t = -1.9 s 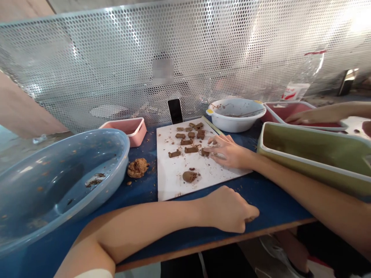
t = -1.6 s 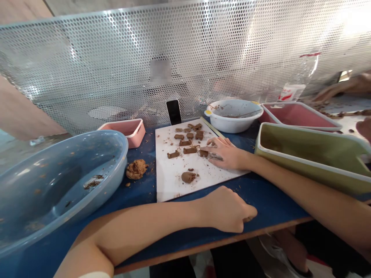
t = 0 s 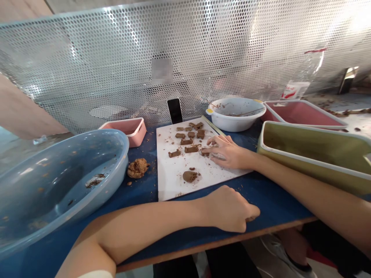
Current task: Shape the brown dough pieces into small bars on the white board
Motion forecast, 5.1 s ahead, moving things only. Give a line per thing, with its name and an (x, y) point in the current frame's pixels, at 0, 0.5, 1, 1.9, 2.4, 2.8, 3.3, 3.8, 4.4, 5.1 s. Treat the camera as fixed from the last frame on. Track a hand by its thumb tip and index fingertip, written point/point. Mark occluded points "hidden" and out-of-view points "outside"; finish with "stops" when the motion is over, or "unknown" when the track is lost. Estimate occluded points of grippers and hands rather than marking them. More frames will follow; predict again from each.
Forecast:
right hand: (210, 158)/(201, 152) (210, 159)/(201, 150) (210, 157)/(200, 146) (211, 152)/(209, 150) (212, 150)/(205, 145) (211, 150)/(207, 149) (211, 151)/(208, 150) (212, 153)/(207, 154) stops

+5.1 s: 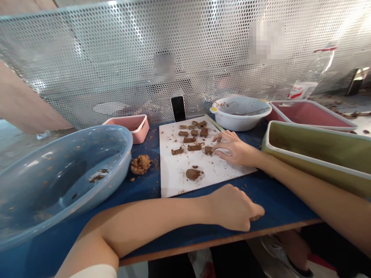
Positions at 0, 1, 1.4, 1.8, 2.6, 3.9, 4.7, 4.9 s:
right hand: (215, 152)/(212, 153) (215, 154)/(208, 153) (215, 155)/(206, 154) (214, 155)/(208, 155) (214, 154)/(206, 150) (214, 155)/(205, 151) (206, 153)/(207, 148) (207, 153)/(208, 148)

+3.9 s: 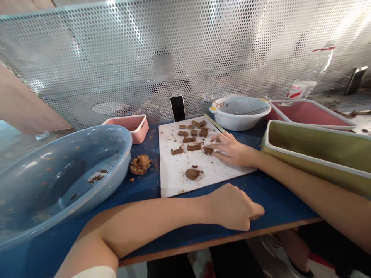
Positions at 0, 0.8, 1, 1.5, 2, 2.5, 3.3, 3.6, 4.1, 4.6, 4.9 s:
right hand: (214, 155)/(205, 151) (206, 153)/(207, 148) (207, 152)/(208, 148) (206, 153)/(208, 148) (208, 152)/(210, 150) (209, 152)/(210, 150) (212, 151)/(209, 147) (206, 152)/(205, 147) (206, 150)/(204, 148) (208, 150)/(204, 147) (218, 150)/(204, 152)

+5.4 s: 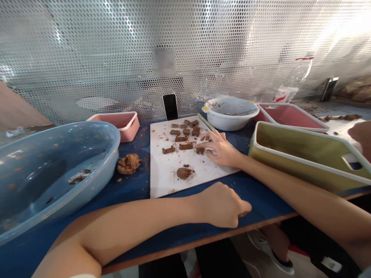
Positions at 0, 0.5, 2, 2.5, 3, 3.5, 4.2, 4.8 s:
right hand: (206, 151)/(194, 149) (197, 152)/(197, 147) (199, 150)/(200, 147) (201, 142)/(200, 144) (201, 143)/(199, 145) (199, 154)/(198, 148) (200, 157)/(198, 150) (203, 155)/(198, 149)

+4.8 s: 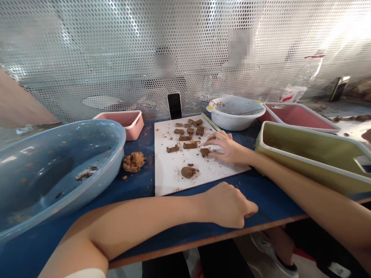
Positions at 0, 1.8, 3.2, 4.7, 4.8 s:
left hand: (240, 215)/(239, 219) (199, 148)/(210, 145) (190, 154)/(201, 155) stops

